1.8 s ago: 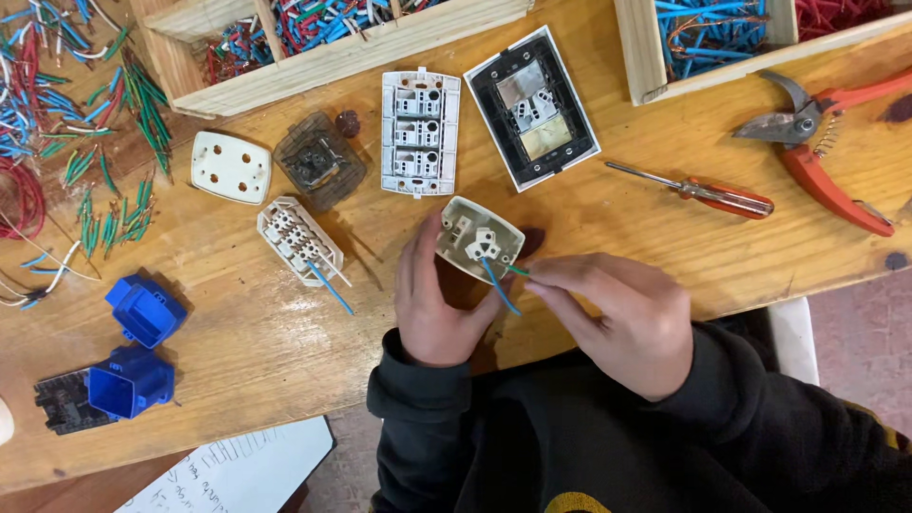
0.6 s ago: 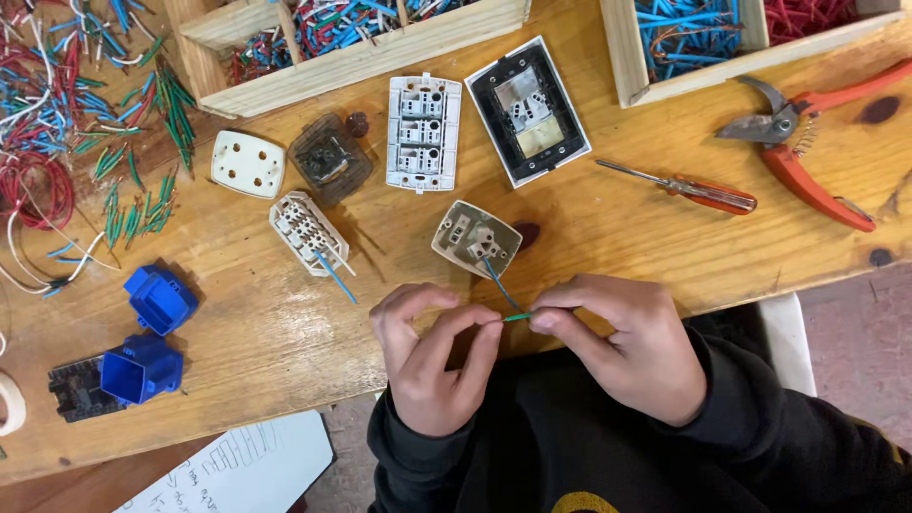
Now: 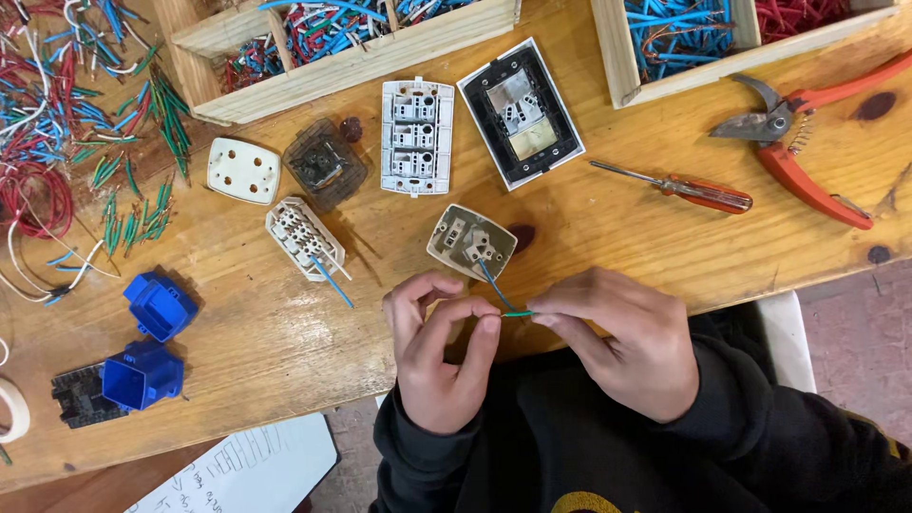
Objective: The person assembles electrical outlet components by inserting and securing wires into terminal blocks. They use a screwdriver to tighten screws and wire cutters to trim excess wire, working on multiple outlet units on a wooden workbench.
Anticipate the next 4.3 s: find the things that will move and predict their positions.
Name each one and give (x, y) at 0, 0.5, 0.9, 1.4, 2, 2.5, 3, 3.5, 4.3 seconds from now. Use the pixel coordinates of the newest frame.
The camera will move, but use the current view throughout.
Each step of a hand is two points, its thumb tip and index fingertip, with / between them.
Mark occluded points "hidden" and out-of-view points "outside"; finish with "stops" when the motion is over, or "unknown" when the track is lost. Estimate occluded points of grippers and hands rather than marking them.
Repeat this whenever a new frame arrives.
short green wire: (519, 313) (523, 317) (527, 273) (505, 260) (498, 258) (500, 258) (507, 259) stops
left hand: (487, 314)/(491, 309) (494, 317)/(494, 309) (499, 294)/(430, 223) (508, 270)/(435, 216) (505, 272)/(436, 216) (510, 273)/(439, 218) (510, 271)/(440, 220) (511, 269)/(447, 224) (506, 264)/(446, 226)
right hand: (540, 316)/(533, 304) (543, 319)/(539, 307) (545, 277)/(540, 280) (520, 268)/(514, 269) (512, 263)/(505, 266) (509, 265)/(504, 270) (518, 261)/(521, 264) (534, 264)/(539, 266) (524, 262)/(535, 265)

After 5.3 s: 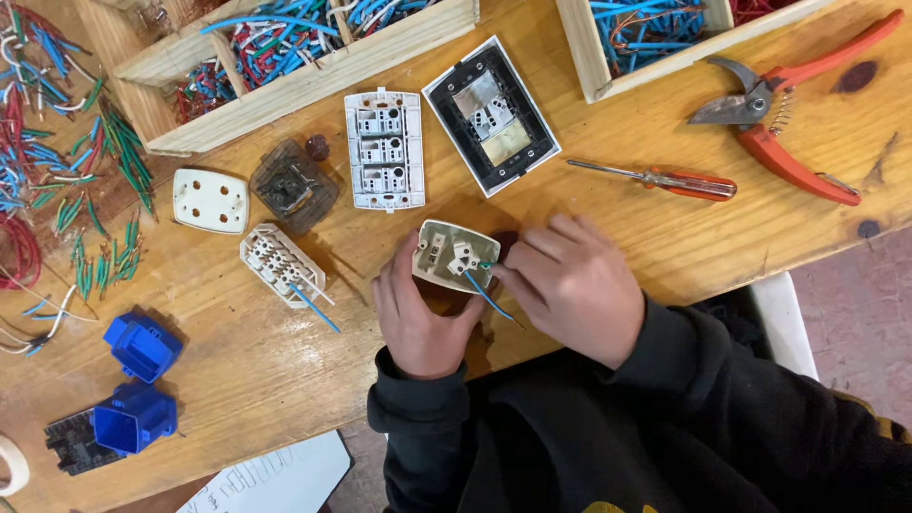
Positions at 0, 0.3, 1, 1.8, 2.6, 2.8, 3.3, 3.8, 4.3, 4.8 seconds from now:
short green wire: (486, 265) (488, 265) (490, 260) (514, 350) (525, 377) (526, 370) (541, 365) (543, 364) (544, 356) (537, 353)
left hand: (487, 270)/(415, 236) (488, 268)/(415, 234) (490, 266)/(416, 231) (506, 361)/(488, 345) (501, 395)/(496, 378) (506, 379)/(465, 355) (517, 363)/(511, 370) (521, 364)/(515, 367) (531, 362)/(519, 367) (510, 356)/(511, 358)
right hand: (501, 262)/(515, 274) (502, 261)/(517, 277) (506, 260)/(518, 274) (526, 351)/(527, 328) (548, 380)/(541, 360) (551, 373)/(544, 359) (530, 388)/(540, 366) (530, 377)/(544, 362) (540, 364)/(533, 348) (538, 363)/(531, 349)

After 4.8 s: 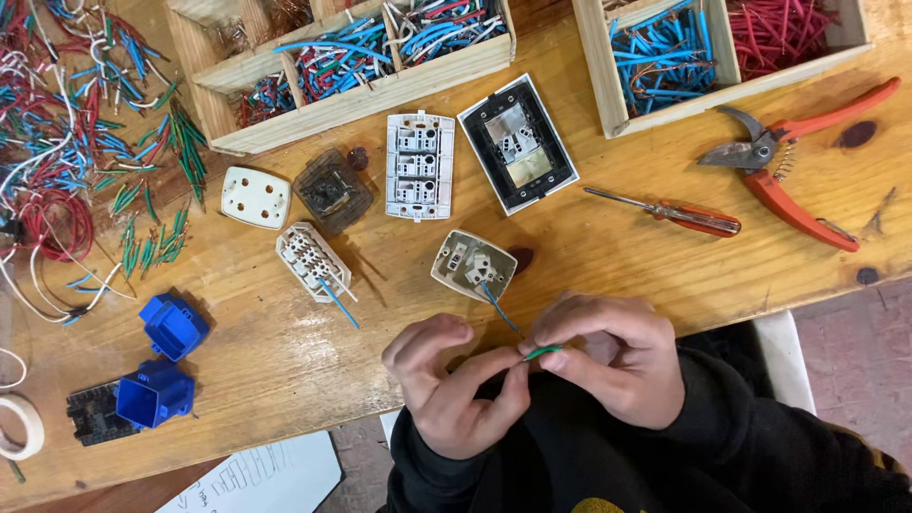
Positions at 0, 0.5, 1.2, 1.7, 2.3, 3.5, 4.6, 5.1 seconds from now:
beige outlet housing with blue wire: (473, 266) (477, 271) (479, 273) (478, 274) (474, 273) (478, 277) (482, 275) (489, 278)
short green wire: (542, 352) (532, 293) (507, 287) (500, 290) (493, 290) (497, 292) (505, 290) (509, 293)
left hand: (517, 354)/(517, 357) (500, 319)/(438, 244) (510, 301)/(446, 241) (510, 300)/(447, 240) (506, 301)/(445, 243) (512, 307)/(445, 246) (515, 299)/(451, 250) (513, 300)/(460, 249)
right hand: (542, 359)/(537, 346) (536, 297)/(535, 292) (516, 294)/(507, 293) (511, 291)/(500, 297) (496, 291)/(496, 291) (524, 286)/(508, 291) (505, 298)/(521, 306) (515, 304)/(518, 307)

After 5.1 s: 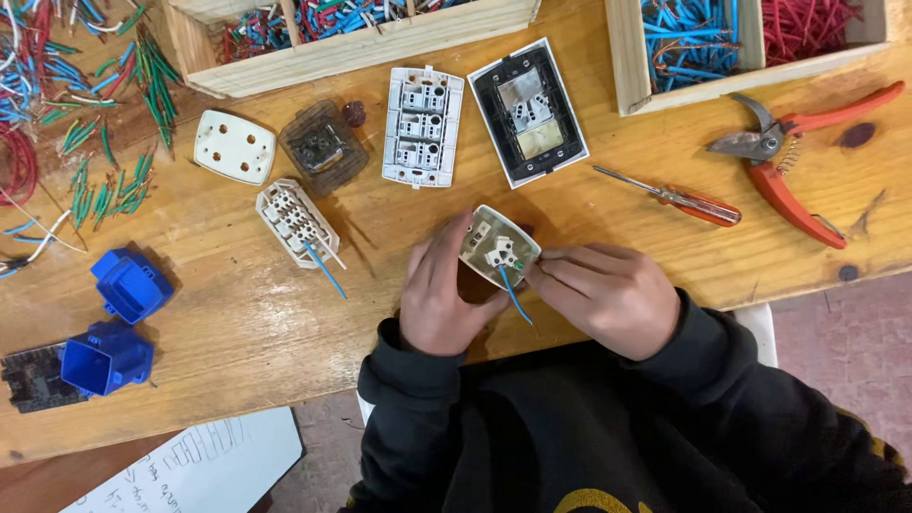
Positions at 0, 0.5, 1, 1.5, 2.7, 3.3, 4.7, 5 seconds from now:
beige outlet housing with blue wire: (497, 248) (479, 244) (483, 238) (480, 238) (473, 239) stops
red-handled screwdriver: (670, 195) (663, 211) (692, 230) (543, 277) hidden hidden hidden hidden
left hand: (518, 274)/(471, 215) (497, 274)/(449, 214) (503, 267)/(448, 207) (502, 257)/(448, 205) (490, 269)/(436, 208) (501, 273)/(434, 206) (492, 267)/(435, 205) (485, 267)/(433, 204)
right hand: (528, 275)/(530, 278) (661, 224)/(674, 209) (730, 212)/(814, 163) (520, 283)/(544, 268) (488, 308)/(503, 254) (460, 311)/(569, 260) (473, 280)/(517, 293) (451, 278)/(536, 276)

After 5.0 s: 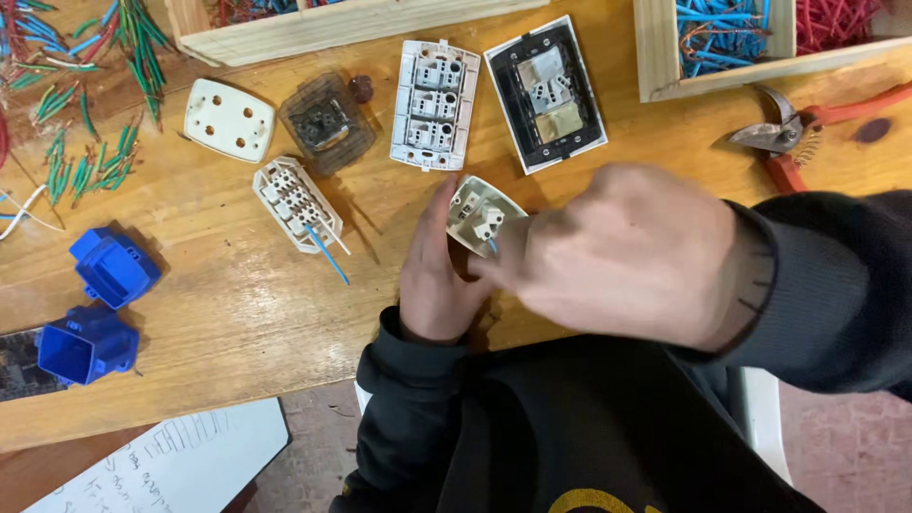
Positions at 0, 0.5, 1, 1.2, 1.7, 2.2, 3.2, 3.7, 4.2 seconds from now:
left hand: (500, 252)/(450, 185) (510, 252)/(451, 186) (504, 248)/(449, 184) (486, 238)/(453, 189) (513, 255)/(454, 187) (517, 253)/(454, 184) (520, 236)/(450, 188) stops
right hand: (477, 262)/(567, 261) (519, 227)/(543, 243) (492, 274)/(569, 271) (541, 249)/(484, 257) (569, 237)/(562, 254) (533, 269)/(588, 263) (525, 247)/(532, 245) (545, 234)/(546, 244) (543, 234)/(545, 242)

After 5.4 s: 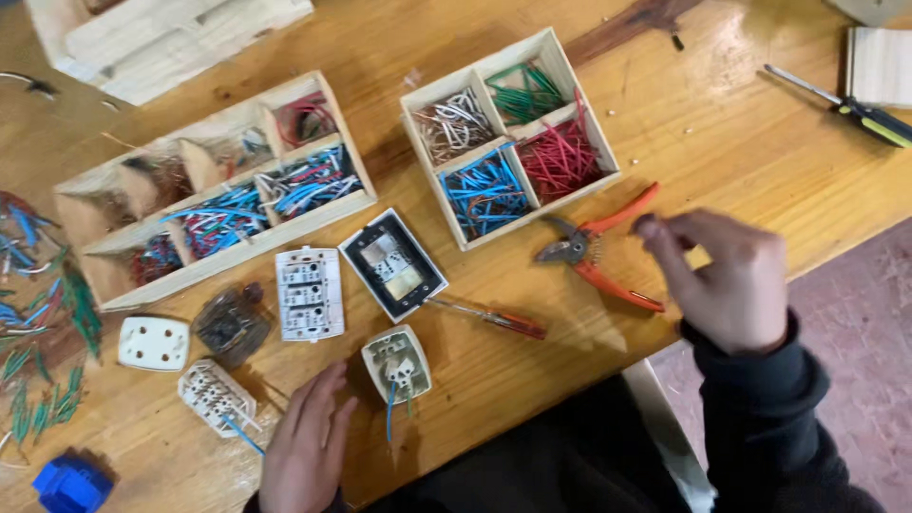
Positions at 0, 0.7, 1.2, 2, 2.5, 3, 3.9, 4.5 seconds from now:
short red wire: hidden hidden (578, 136) (386, 436) (385, 476) (400, 393) (392, 385) (390, 386)
left hand: (351, 402)/(342, 364) (408, 333)/(404, 302) (382, 375)/(378, 341) (374, 469)/(370, 456) (371, 491)/(372, 484) (392, 398)/(344, 341) stops
right hand: (648, 225)/(646, 239) (540, 161)/(565, 168) (557, 139)/(557, 150) (388, 441)/(383, 438) (376, 486)/(371, 480) (411, 401)/(403, 396) (404, 388)/(398, 394) (401, 389)/(395, 393)

